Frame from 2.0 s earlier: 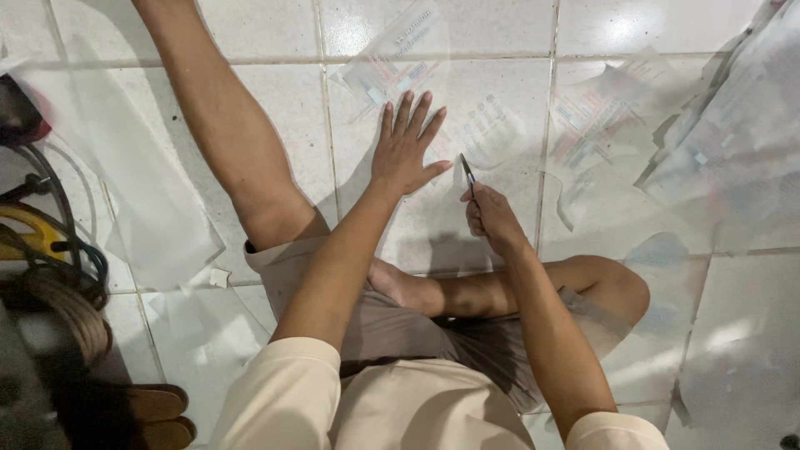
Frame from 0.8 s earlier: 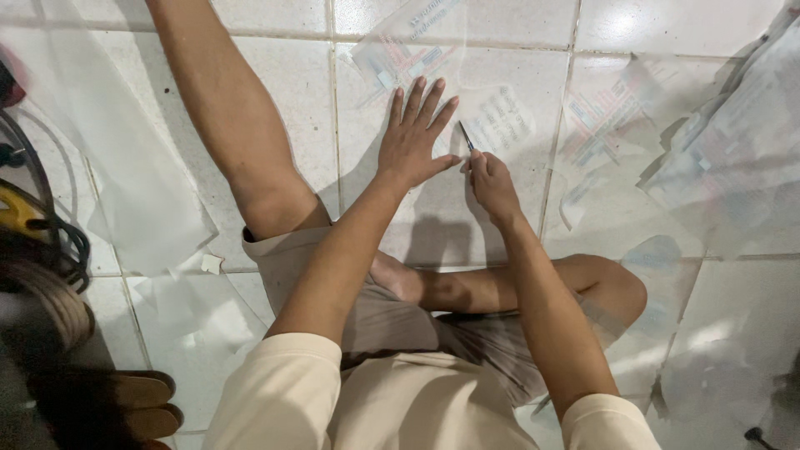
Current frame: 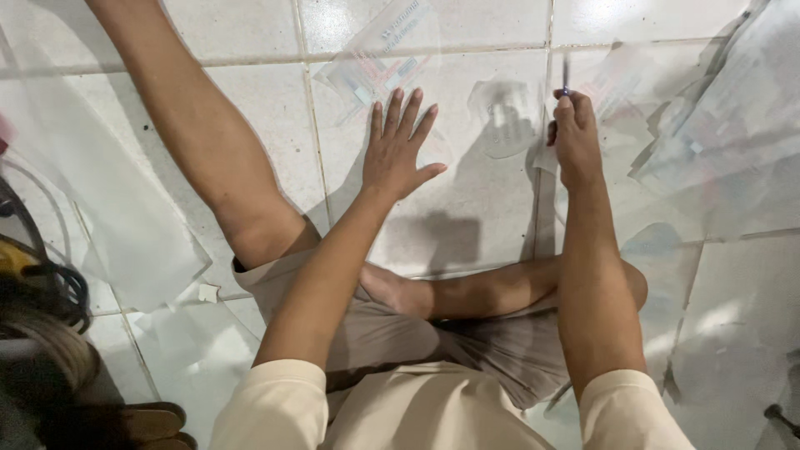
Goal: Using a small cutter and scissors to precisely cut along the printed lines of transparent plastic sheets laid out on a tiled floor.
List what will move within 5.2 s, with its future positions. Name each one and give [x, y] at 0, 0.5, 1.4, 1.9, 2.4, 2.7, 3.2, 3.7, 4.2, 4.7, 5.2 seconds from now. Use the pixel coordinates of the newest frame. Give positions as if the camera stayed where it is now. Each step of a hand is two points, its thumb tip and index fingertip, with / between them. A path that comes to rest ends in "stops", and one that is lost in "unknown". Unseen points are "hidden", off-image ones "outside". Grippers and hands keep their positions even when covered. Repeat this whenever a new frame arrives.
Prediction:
blue-handled thread snips: [565, 85] [570, 134] [564, 435] [539, 254] [490, 164] [480, 195] [467, 167] [463, 162] [464, 163] [459, 160] [440, 143]
clear printed plastic sheet: [381, 72] [386, 74] [403, 111] [392, 117] [403, 123] [402, 146] [408, 144] [400, 147] [400, 145] [396, 145] [391, 147]
small rounded clear plastic cutout: [505, 119] [533, 134] [591, 412] hidden hidden hidden hidden hidden hidden hidden hidden
left hand: [444, 166]/[435, 107] [442, 173]/[435, 112] [435, 223]/[427, 177] [430, 230]/[420, 185] [388, 179]/[385, 110] [418, 161]/[403, 103] [436, 159]/[414, 97] [436, 164]/[415, 96] [436, 165]/[429, 106] [435, 164]/[428, 106] [435, 163]/[412, 96]
right hand: [556, 98]/[549, 99] [550, 145]/[549, 156] [575, 419]/[556, 423] [532, 248]/[532, 234] [497, 168]/[479, 169] [490, 198]/[471, 208] [475, 168]/[469, 192] [472, 161]/[472, 186] [471, 163]/[470, 188] [467, 160]/[465, 186] [454, 146]/[451, 168]

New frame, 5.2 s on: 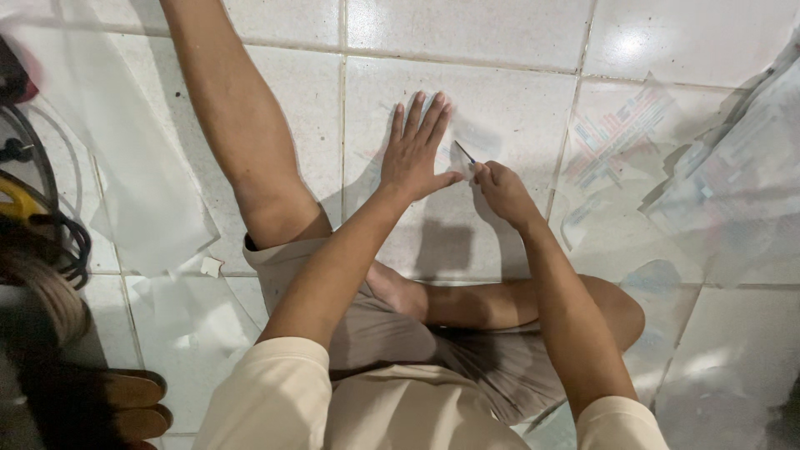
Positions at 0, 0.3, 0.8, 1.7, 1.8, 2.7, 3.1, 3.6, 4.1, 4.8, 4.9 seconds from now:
blue-handled thread snips: [469, 157] [463, 152] [451, 148] [481, 120] [524, 125] [688, 269] [714, 267] [485, 192] [747, 348] outside [693, 438]
clear printed plastic sheet: [422, 155] [422, 153] [409, 154] [403, 148] [401, 148] [436, 140] [450, 148] [457, 175] [719, 296] [697, 430] hidden
small clear plastic cutout with text: [479, 140] [479, 140] [479, 140] [502, 132] [504, 131] [635, 262] hidden hidden hidden hidden hidden
left hand: [462, 176]/[450, 109] [461, 176]/[448, 107] [447, 166]/[446, 106] [457, 176]/[445, 104] [460, 176]/[445, 106] [423, 196]/[389, 136] [436, 217]/[422, 160] [434, 225]/[432, 173] [448, 230]/[448, 181] [536, 213]/[558, 188] [550, 210]/[587, 186]
right hand: [482, 163]/[476, 183] [471, 157]/[462, 179] [456, 156]/[437, 176] [492, 120]/[473, 135] [517, 122]/[501, 142] [669, 261]/[672, 259] [702, 267]/[699, 256] [476, 204]/[478, 200] [728, 338]/[723, 338] [696, 448]/outside [700, 431]/[687, 426]

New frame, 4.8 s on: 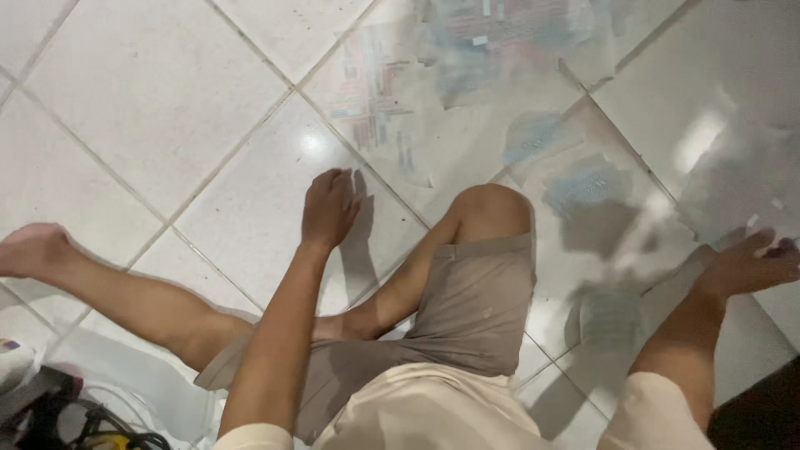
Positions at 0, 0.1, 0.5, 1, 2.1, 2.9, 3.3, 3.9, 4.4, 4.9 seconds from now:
blue-handled thread snips: [780, 250] [732, 232] [441, 193] [360, 265] [349, 235] [310, 230] [296, 227] [314, 210] [348, 134] [594, 142]
clear plastic sheet with red and blue print: [375, 100] [368, 100] [312, 146] [278, 216] [284, 215] [281, 214] [283, 211] [271, 218] [270, 221] [281, 224]
small clear plastic cutout with blue print: hidden hidden hidden hidden hidden hidden [53, 343] [53, 343] [227, 223] [455, 182]
left hand: [355, 200]/[347, 171] [365, 187]/[359, 151] [360, 210]/[337, 183] [310, 242]/[282, 217] [321, 247]/[281, 214] [318, 248]/[279, 215] [311, 245]/[281, 214] [320, 250]/[279, 214] [303, 264]/[266, 242] [224, 236]/[203, 229]
right hand: [773, 232]/[790, 240] [729, 219]/[719, 224] [434, 201]/[442, 180] [361, 262]/[359, 277] [355, 236]/[362, 251] [318, 234]/[321, 253] [305, 226]/[293, 242] [313, 201]/[315, 219] [346, 145]/[348, 136] [561, 151]/[576, 156]

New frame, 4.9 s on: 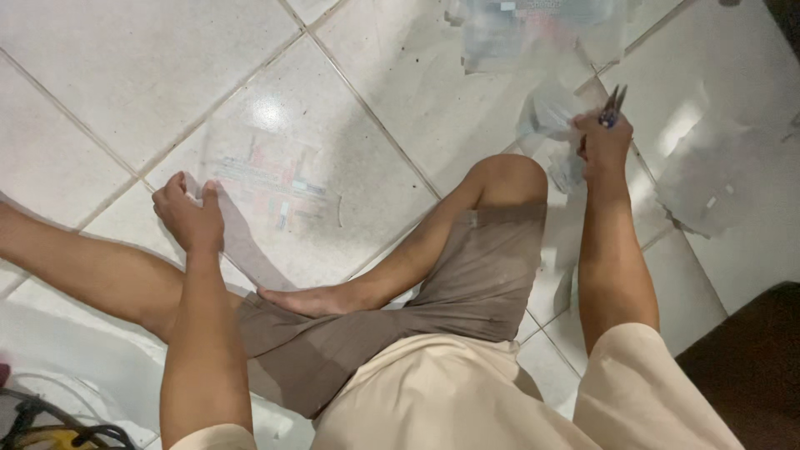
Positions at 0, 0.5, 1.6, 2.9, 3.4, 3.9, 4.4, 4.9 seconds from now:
blue-handled thread snips: [611, 111] [575, 136] [396, 174] [701, 117] [469, 9] [382, 63] [355, 245] [375, 215]
clear plastic sheet with red and blue print: [269, 179] [273, 182] [323, 223] [720, 154] hidden hidden hidden hidden
small clear plastic cutout with blue print: [550, 112] [525, 172] hidden hidden hidden hidden hidden hidden
long clear printed plastic sheet: hidden hidden hidden hidden outside outside [306, 98] [225, 164]
left hand: [208, 184]/[182, 174] [206, 192]/[213, 192] [283, 225]/[296, 231] [350, 222]/[345, 212] [319, 244]/[317, 234] [290, 141]/[284, 130] [287, 110]/[276, 116] [243, 207]/[262, 218]
right hand: [577, 119]/[593, 124] [549, 146]/[552, 149] [374, 198]/[369, 165] [690, 122]/[682, 116] [475, 14]/[489, 11] [404, 58]/[402, 57] [364, 230]/[360, 227] [377, 228]/[372, 220]

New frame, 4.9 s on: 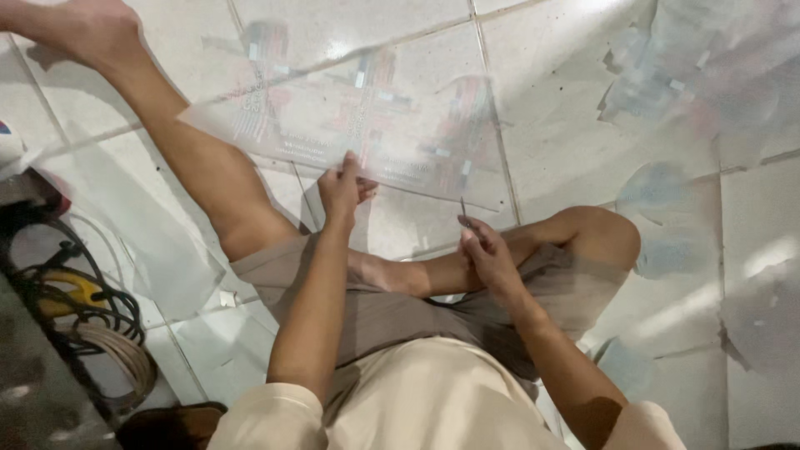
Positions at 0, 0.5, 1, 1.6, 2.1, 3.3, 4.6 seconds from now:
blue-handled thread snips: [466, 219] [441, 231] [447, 192] [446, 189] [448, 168] [427, 142] [406, 116]
long clear printed plastic sheet: [356, 115] [345, 124] [349, 112] [353, 112] [349, 112] [343, 111] [336, 105]
left hand: [352, 159]/[360, 176] [407, 169]/[401, 138] [427, 158]/[405, 122] [434, 169]/[406, 120] [433, 169]/[406, 119] [430, 172]/[394, 120] [408, 166]/[390, 117]
right hand: [464, 231]/[459, 222] [444, 229]/[430, 233] [452, 191]/[434, 207] [452, 193]/[438, 209] [455, 175]/[442, 192] [434, 143]/[442, 162] [413, 117]/[396, 127]

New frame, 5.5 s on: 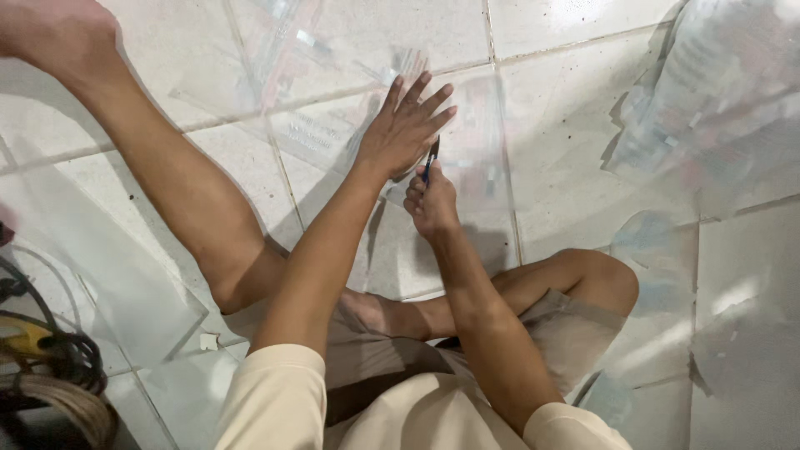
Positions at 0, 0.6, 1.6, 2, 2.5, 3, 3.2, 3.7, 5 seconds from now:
blue-handled thread snips: [432, 157] [439, 152] [494, 143] [488, 178] [405, 226] [400, 212] [397, 211] [393, 196] [367, 171]
long clear printed plastic sheet: [350, 106] [367, 130] [335, 121] [345, 127] [360, 140] [351, 138] stops
clear plastic section with cross-shaped print: hidden [494, 146] [524, 125] [543, 135] stops
left hand: [434, 136]/[455, 106] [433, 136]/[451, 106] [376, 108]/[384, 61] [339, 167]/[330, 126] [375, 182]/[364, 145] [383, 191]/[361, 144] [384, 192]/[361, 143] [383, 193]/[359, 142] [384, 190]/[336, 141]
right hand: [437, 158]/[419, 170] [442, 157]/[423, 164] [498, 154]/[504, 133] [491, 191]/[485, 193] [413, 227]/[397, 243] [409, 215]/[394, 235] [404, 216]/[392, 235] [401, 199]/[392, 218] [375, 173]/[384, 198]

